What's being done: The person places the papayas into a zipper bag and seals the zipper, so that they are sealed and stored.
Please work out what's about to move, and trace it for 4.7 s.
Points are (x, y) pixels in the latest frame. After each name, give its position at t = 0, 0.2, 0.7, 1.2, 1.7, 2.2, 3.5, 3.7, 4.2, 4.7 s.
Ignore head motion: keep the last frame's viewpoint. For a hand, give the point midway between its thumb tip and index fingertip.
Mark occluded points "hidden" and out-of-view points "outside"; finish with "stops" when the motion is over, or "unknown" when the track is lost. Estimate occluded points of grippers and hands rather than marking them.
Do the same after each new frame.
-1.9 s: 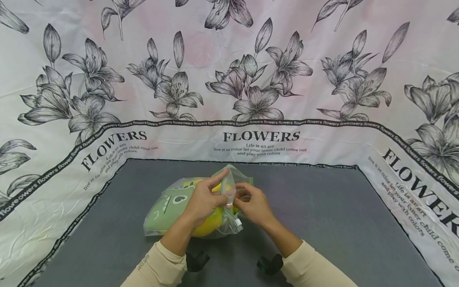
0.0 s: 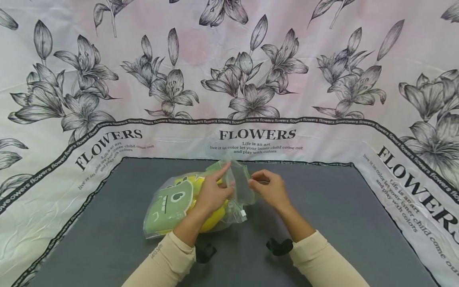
left hand: (235, 175) (240, 177) (245, 181) (246, 186) (238, 192) (239, 209) (250, 222) (250, 223) (251, 218) (250, 218)
right hand: (253, 179) (257, 179) (265, 181) (267, 184) (268, 189) (263, 203) (251, 224) (251, 223) (252, 212) (252, 195)

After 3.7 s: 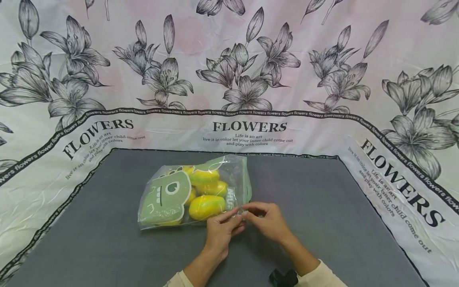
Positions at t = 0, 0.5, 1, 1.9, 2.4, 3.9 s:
clear zipper bag with green monster print: (195, 194) (195, 192) (196, 194) (199, 192) (202, 191) (203, 187)
right hand: (246, 211) (247, 200) (247, 185) (248, 173) (249, 166) (249, 150)

